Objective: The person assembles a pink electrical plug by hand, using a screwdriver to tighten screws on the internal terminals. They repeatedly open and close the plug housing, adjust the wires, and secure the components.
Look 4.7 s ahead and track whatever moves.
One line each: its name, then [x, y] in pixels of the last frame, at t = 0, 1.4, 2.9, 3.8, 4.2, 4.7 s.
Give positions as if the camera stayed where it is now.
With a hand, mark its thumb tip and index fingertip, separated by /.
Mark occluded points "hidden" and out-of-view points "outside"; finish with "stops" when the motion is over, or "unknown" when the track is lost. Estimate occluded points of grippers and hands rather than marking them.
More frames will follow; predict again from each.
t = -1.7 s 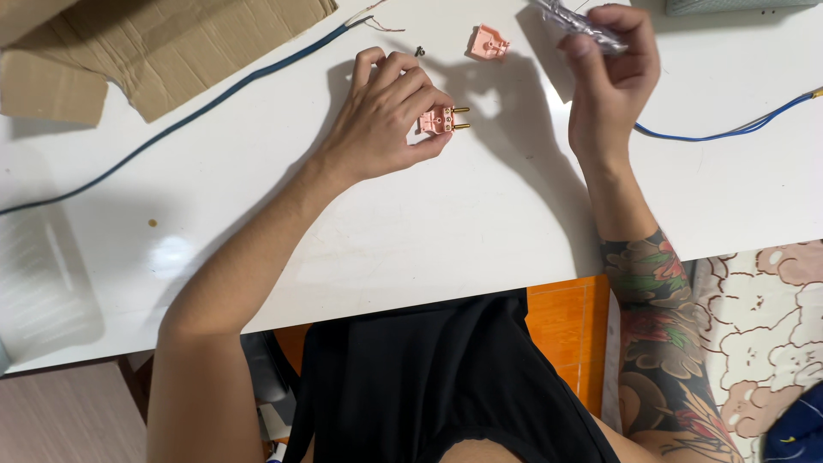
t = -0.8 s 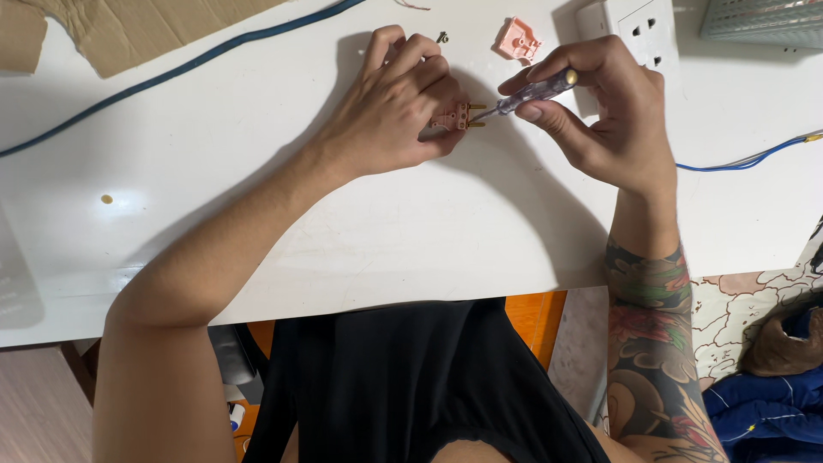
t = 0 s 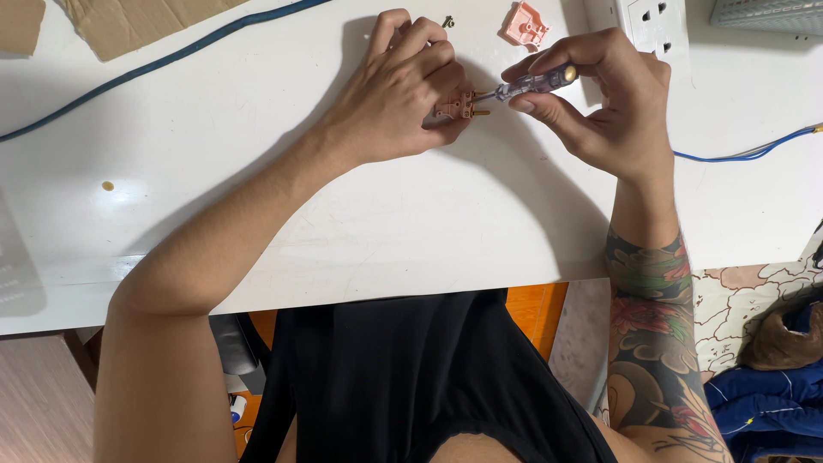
clear-handled screwdriver: [527, 85] [514, 104] [497, 125] [505, 130] [524, 127] [508, 124]
left hand: [472, 112]/[452, 88] [461, 108]/[442, 96] [474, 120]/[441, 112] [471, 124]/[461, 105] [470, 129]/[463, 103] [473, 124]/[455, 102]
right hand: [509, 97]/[547, 70] [501, 120]/[531, 127] [507, 126]/[487, 98] [497, 126]/[489, 100] [505, 149]/[503, 104] [496, 135]/[493, 109]

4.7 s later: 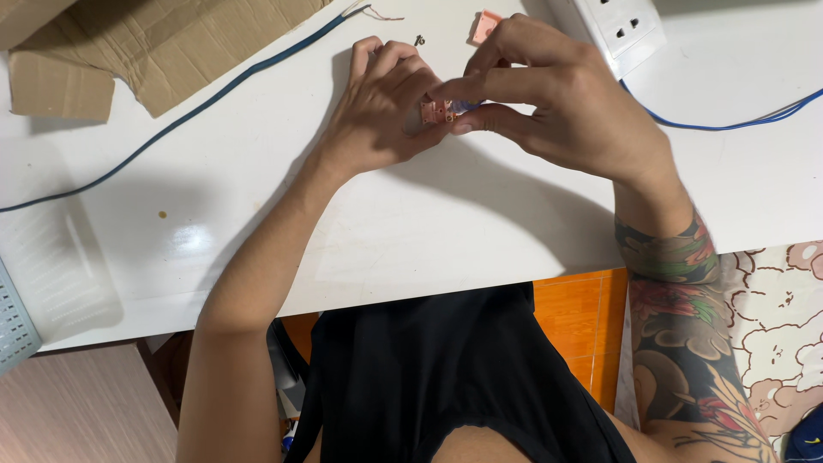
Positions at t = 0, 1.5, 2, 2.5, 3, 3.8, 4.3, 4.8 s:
clear-handled screwdriver: [460, 105] hidden hidden [498, 65] [479, 68] [474, 69] [463, 80] [455, 77]
small pink cord clamp: [428, 113] [403, 44] stops
left hand: [452, 120]/[430, 101] [408, 49]/[400, 43] [417, 49]/[400, 7] [457, 118]/[438, 96] [455, 110]/[427, 96] [459, 107]/[423, 95] [453, 111]/[425, 92] [451, 113]/[424, 94]

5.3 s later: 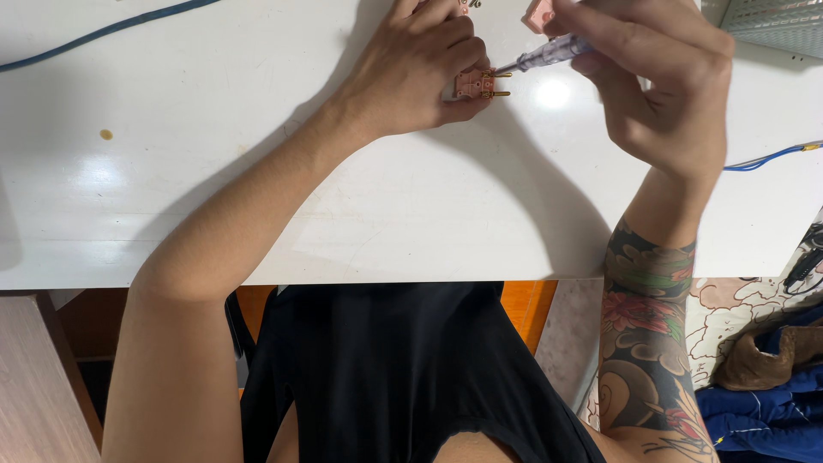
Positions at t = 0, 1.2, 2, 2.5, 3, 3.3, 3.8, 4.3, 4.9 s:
clear-handled screwdriver: [548, 53] [538, 71] [534, 79] [529, 81] [525, 76] stops
left hand: [492, 89]/[466, 68] [480, 97]/[457, 76] [478, 96]/[457, 78] [479, 98]/[457, 80] [474, 95]/[456, 77] [478, 92]/[456, 75] [481, 91]/[459, 74] stops
right hand: [579, 36]/[552, 12] [555, 66]/[568, 46] [541, 72]/[559, 59] [536, 73]/[552, 61] [562, 62]/[537, 48] [553, 60]/[543, 43] [545, 73]/[536, 45] [551, 65]/[544, 38] [563, 57]/[536, 51]

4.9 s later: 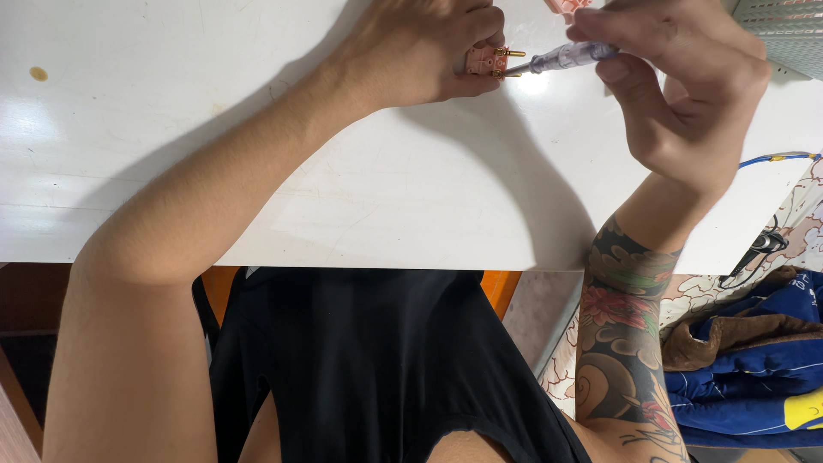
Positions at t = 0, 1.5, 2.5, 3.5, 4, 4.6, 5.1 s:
clear-handled screwdriver: [566, 57] outside outside stops
pink plug body with brass pins: [490, 60] [508, 50] [514, 50] [497, 54] [504, 54] [506, 60] [497, 55]
left hand: [497, 63]/[476, 47] outside [490, 46]/[489, 51] [473, 5]/[464, 20] outside/[461, 8] outside/[458, 11] outside/[454, 7]
right hand: [606, 40]/[580, 30] [645, 11]/outside [505, 52]/[506, 45] [520, 53]/[524, 50] [533, 60]/[522, 64] [528, 51]/[544, 34] [517, 62]/[521, 64]

